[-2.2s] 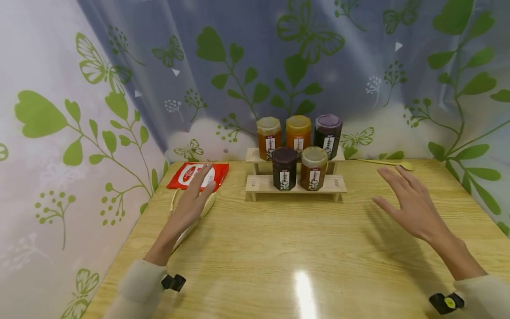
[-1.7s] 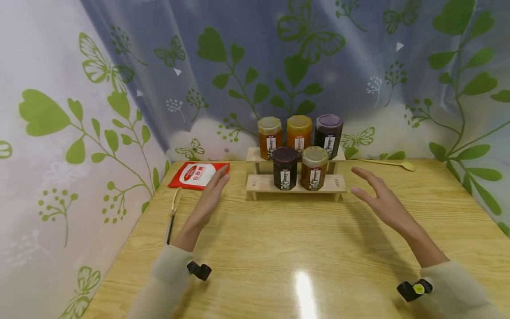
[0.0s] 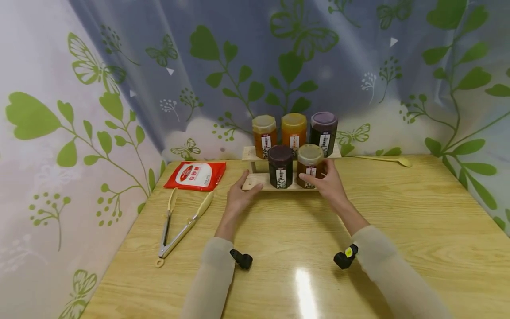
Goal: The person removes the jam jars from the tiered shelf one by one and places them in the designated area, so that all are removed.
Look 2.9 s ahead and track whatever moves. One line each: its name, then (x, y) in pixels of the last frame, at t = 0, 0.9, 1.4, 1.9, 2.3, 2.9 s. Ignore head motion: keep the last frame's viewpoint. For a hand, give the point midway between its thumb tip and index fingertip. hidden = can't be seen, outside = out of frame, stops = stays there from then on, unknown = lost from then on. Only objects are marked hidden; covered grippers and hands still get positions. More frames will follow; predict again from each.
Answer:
amber jam jar with beige lid: (310, 167) (313, 168) (321, 173) (328, 176) (338, 177) (363, 176)
right hand: (307, 166) (308, 167) (316, 170) (322, 173) (331, 174) (354, 170)

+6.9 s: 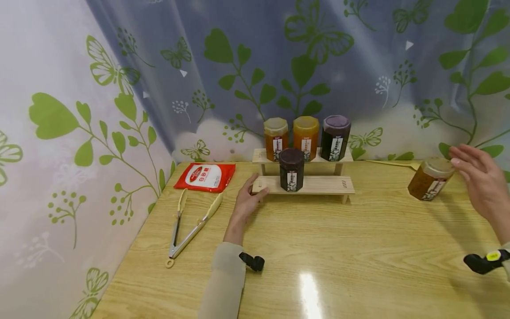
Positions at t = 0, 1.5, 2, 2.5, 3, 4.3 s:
right hand: (446, 153) (371, 168) (349, 170) (323, 170) (307, 170) (289, 169)

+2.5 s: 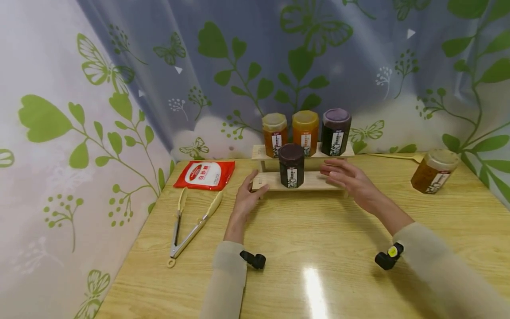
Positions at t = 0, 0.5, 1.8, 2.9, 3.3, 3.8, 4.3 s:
dark jam jar with dark plum lid: (292, 166) (292, 166) (293, 165) (303, 171) (308, 174) (316, 176) (328, 175)
right hand: (324, 166) (308, 166) (289, 165) (297, 170) (302, 173) (310, 174) (321, 173)

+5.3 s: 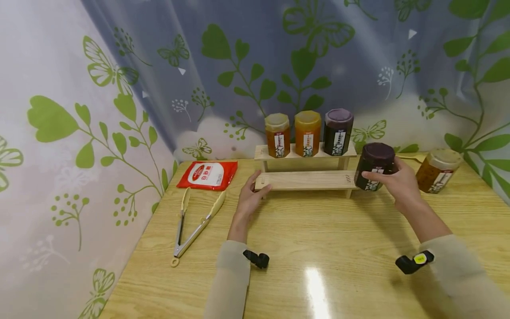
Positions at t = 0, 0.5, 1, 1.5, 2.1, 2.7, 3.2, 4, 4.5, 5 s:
dark jam jar with dark plum lid: (375, 167) (389, 169) (393, 169) (391, 166) (391, 166) (391, 166) (396, 162) stops
right hand: (367, 161) (382, 163) (389, 162) (389, 162) (388, 163) (392, 152) (388, 140) (361, 134) (349, 132) (339, 132)

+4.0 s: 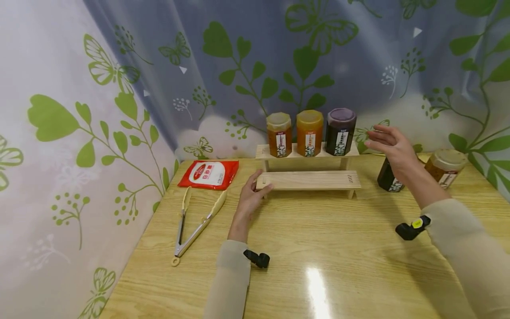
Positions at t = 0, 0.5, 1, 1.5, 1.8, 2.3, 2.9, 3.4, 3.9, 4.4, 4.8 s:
dark jam jar with light purple lid: (340, 132) (340, 132) (340, 132) (341, 131) (341, 132) (344, 134) (349, 138) (354, 143) (361, 147) (373, 161) (390, 173)
right hand: (364, 134) (352, 131) (341, 132) (334, 131) (334, 131) (337, 133) (342, 137) (346, 140) (353, 144) (365, 154) (381, 165)

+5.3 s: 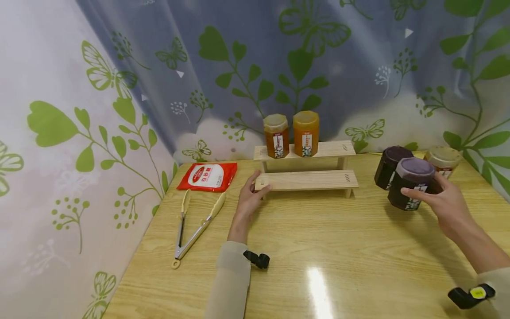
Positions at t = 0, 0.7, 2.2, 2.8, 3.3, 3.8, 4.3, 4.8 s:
dark jam jar with light purple lid: (410, 183) (444, 194) (453, 193) stops
right hand: (402, 175) (434, 182) (446, 180) (462, 148) (413, 126) (381, 116) (350, 113) (322, 123)

